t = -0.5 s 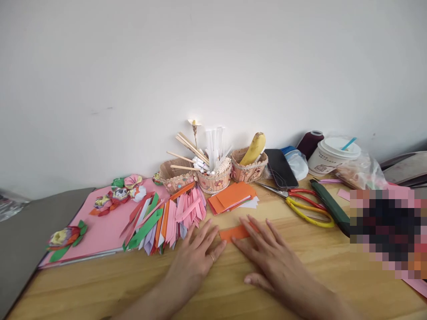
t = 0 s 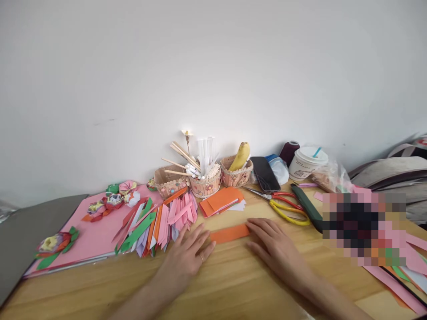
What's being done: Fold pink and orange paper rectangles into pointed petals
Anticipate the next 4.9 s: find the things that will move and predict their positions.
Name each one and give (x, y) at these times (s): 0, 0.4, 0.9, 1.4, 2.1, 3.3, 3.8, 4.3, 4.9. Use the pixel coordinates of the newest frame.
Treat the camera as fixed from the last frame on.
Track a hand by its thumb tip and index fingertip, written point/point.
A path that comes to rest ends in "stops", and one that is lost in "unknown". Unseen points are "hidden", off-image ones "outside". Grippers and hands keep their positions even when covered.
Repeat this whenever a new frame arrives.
orange paper rectangle: (230, 234) (234, 243) (240, 230) (228, 236) (225, 238) (225, 239) (224, 237) (223, 245) (233, 269)
left hand: (205, 252)/(214, 242) (208, 252)/(216, 242) (203, 246)/(215, 235) (213, 262)/(222, 251) (213, 263)/(219, 256) (214, 262)/(211, 270) (214, 264)/(223, 254) (210, 257)/(215, 249) (210, 259)/(217, 252)
right hand: (249, 241)/(244, 227) (235, 244)/(226, 240) (246, 237)/(235, 239) (230, 245)/(227, 244) (231, 254)/(225, 257) (229, 249)/(231, 258) (229, 250)/(231, 256) (231, 261)/(221, 263) (229, 240)/(228, 242)

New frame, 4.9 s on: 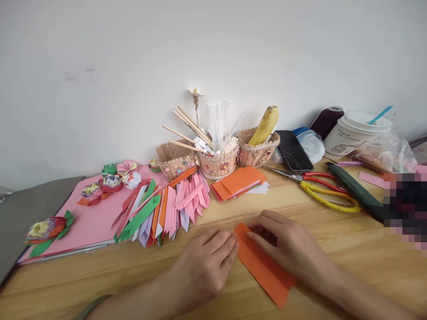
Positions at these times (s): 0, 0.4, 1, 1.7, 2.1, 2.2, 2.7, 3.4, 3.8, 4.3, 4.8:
orange paper rectangle: (264, 268) (263, 269) (260, 271) (258, 274) (258, 271) (258, 271) (248, 234) (246, 233) (246, 232) (249, 232) (243, 240)
left hand: (233, 255)/(239, 244) (234, 251)/(240, 242) (235, 246)/(236, 245) (237, 249)/(241, 242) (236, 251)/(242, 241) (237, 251)/(242, 240) (238, 257)/(245, 249) (240, 262)/(239, 264) (240, 264)/(246, 256) (241, 263)/(241, 260) (236, 256)/(239, 252)
right hand: (254, 230)/(252, 233) (255, 232)/(248, 237) (252, 244)/(246, 244) (251, 244)/(242, 242) (268, 247)/(256, 251) (277, 254)/(266, 259) (261, 245)/(256, 255) (259, 244)/(261, 256) (260, 243)/(260, 254) (265, 255)/(253, 262) (259, 273)/(246, 268)

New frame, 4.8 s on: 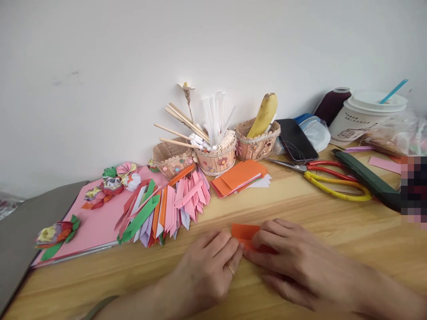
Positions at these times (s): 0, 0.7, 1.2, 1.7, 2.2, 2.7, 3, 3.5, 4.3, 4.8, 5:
orange paper rectangle: (246, 236) (271, 269) (267, 270) (267, 271) (259, 243) (240, 226) (238, 226) stops
left hand: (238, 253)/(242, 248) (238, 260)/(245, 250) (238, 254)/(244, 247) (239, 251)/(247, 246) (233, 250)/(238, 243) (229, 248)/(231, 241) (228, 238)/(230, 240) (220, 232)/(226, 239) (221, 231)/(221, 239) stops
right hand: (262, 269)/(250, 264) (259, 232)/(257, 236) (258, 240)/(253, 245) (258, 245)/(253, 249) (281, 234)/(272, 240) (265, 227)/(251, 220) (262, 230)/(253, 229) (257, 234)/(254, 234) (252, 223)/(257, 232) stops

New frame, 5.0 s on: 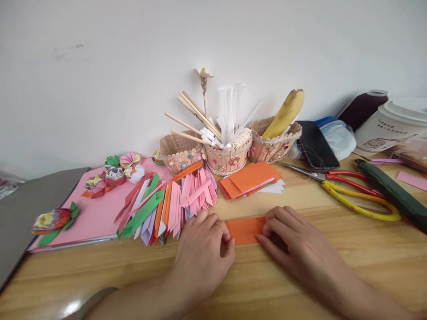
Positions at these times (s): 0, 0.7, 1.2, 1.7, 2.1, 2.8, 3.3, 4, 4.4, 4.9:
orange paper rectangle: (244, 230) (247, 232) (246, 232) (248, 234) (242, 248) (253, 245) (254, 254) (260, 248) (252, 241) (250, 240)
left hand: (223, 237)/(225, 243) (236, 248)/(240, 242) (229, 254)/(233, 254) (228, 249)/(231, 250) (241, 265)/(246, 256) (241, 257)/(247, 256) (245, 269)/(248, 262) (241, 262)/(246, 254) (229, 241)/(233, 245) (235, 244)/(235, 249)
right hand: (260, 232)/(267, 241) (280, 259)/(258, 247) (270, 262)/(244, 244) (293, 258)/(268, 247) (280, 283)/(256, 269) (269, 267)/(262, 271) (270, 261)/(265, 268) (278, 233)/(276, 242) (276, 245)/(269, 240) (275, 240)/(269, 248)

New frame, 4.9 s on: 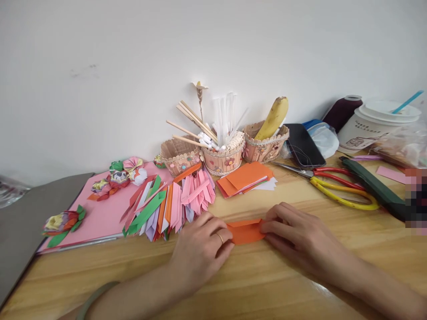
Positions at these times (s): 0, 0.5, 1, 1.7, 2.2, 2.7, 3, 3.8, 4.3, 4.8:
left hand: (232, 236)/(233, 240) (230, 235)/(231, 240) (228, 232)/(226, 238) (236, 240)/(244, 232) (232, 254)/(241, 239) (232, 256)/(242, 239) (232, 257)/(241, 238) (227, 253)/(239, 240) (227, 253)/(240, 239) (235, 256)/(244, 241)
right hand: (267, 230)/(263, 239) (263, 229)/(265, 240) (262, 226)/(266, 235) (264, 223)/(259, 221) (260, 262)/(240, 229) (260, 266)/(238, 227) (260, 267)/(239, 228) (267, 259)/(248, 219) (272, 254)/(254, 213) (261, 218)/(262, 226)

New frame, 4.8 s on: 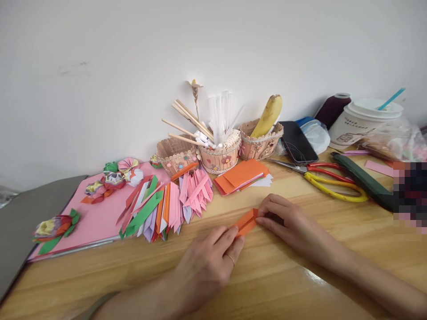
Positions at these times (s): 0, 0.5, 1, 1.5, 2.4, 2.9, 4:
orange paper rectangle: (246, 223) (246, 224) (245, 224) (240, 231) (236, 229) (242, 228) (240, 232)
left hand: (235, 252)/(243, 237) (235, 248)/(242, 236) (233, 251)/(241, 237) (235, 247)/(238, 241) (226, 228)/(231, 225) (221, 243)/(230, 228) (235, 232)/(239, 228)
right hand: (258, 214)/(260, 222) (259, 214)/(262, 221) (255, 214)/(254, 211) (254, 235)/(248, 235) (245, 222)/(248, 227) (254, 216)/(257, 221) (248, 235)/(248, 229)

